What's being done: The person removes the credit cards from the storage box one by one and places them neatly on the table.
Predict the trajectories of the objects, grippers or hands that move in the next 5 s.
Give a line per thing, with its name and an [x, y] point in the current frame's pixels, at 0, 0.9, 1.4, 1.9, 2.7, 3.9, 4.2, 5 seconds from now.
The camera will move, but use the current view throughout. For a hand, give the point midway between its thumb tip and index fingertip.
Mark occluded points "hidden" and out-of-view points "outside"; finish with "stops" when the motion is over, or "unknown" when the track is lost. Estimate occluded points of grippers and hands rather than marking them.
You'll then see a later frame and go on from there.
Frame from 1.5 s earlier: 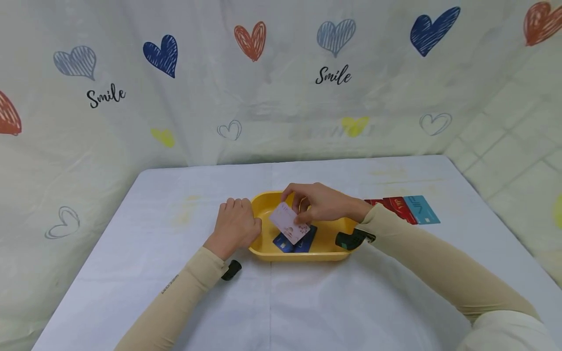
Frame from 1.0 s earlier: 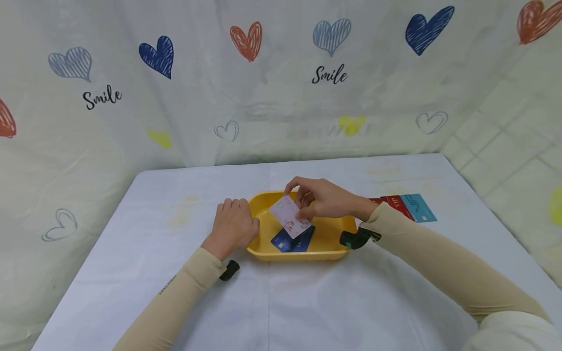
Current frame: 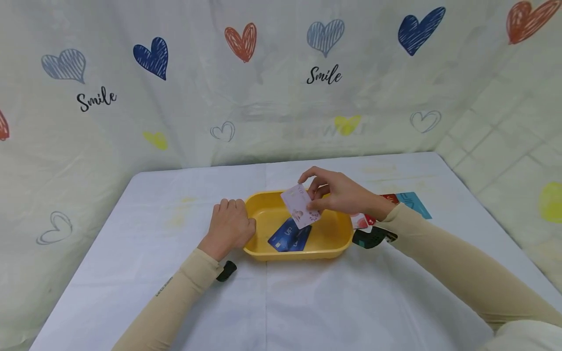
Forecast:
pale pink card: [300, 206] [316, 200] [327, 199] [339, 198] [359, 200] [396, 200] [402, 199] [416, 196]
right hand: [311, 197] [328, 191] [340, 189] [353, 188] [374, 190] [411, 190] [419, 190] [433, 188]

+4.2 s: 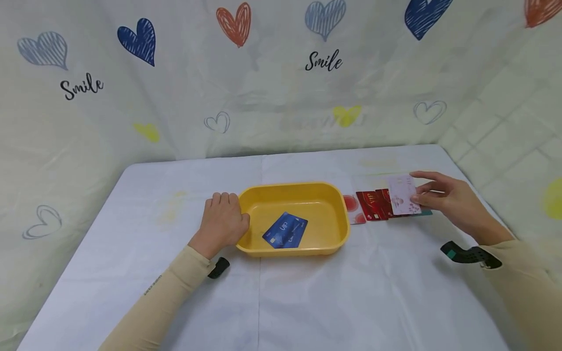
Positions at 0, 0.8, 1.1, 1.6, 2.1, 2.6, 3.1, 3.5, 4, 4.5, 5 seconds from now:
pale pink card: [404, 195] [419, 192] [426, 191] [434, 193] [437, 196] [437, 197] [437, 198] stops
right hand: [422, 185] [437, 183] [442, 182] [451, 184] [454, 187] [454, 191] [456, 187] [446, 181] [429, 177] [408, 179] [384, 179]

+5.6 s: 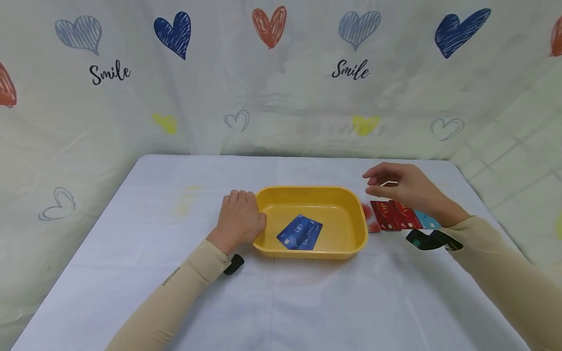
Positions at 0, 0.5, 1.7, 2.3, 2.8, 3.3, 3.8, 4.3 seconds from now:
right hand: [373, 184] [347, 183] [301, 199] [297, 210] [297, 218] [297, 224] [297, 228] [299, 230]

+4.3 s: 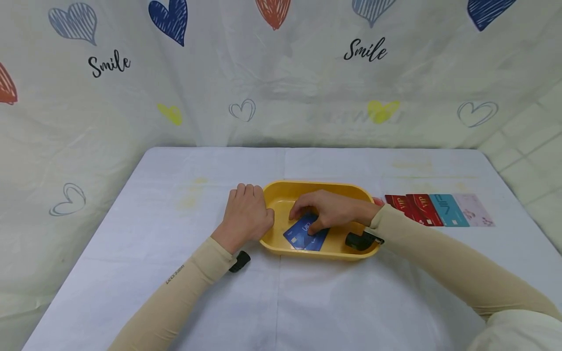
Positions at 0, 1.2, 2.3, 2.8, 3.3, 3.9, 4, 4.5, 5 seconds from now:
blue VIP card: [303, 230] [307, 230] [311, 229] [312, 229] [312, 230] stops

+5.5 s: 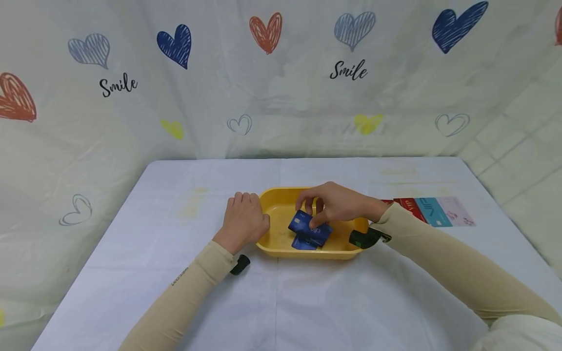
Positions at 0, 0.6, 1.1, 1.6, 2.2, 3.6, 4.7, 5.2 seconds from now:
blue VIP card: [310, 228] [314, 221] [317, 217] [322, 216] [330, 213] [361, 216] [386, 219] [390, 223]
right hand: [311, 219] [316, 213] [321, 207] [329, 205] [338, 201] [372, 202] [399, 206] [405, 212]

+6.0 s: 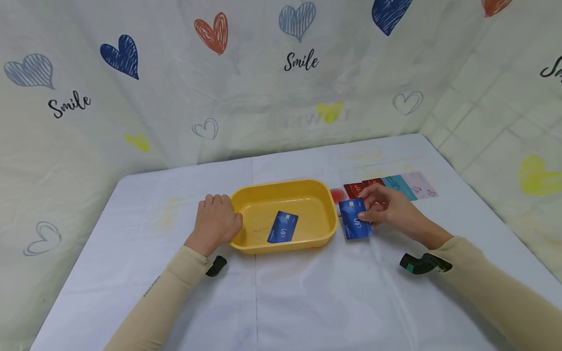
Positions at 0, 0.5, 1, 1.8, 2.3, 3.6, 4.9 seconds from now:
blue VIP card: [355, 218] [354, 225] [352, 228] [352, 231] [352, 232] [346, 230] [346, 230]
right hand: [367, 207] [365, 214] [363, 219] [360, 222] [362, 221] [330, 186] [291, 205]

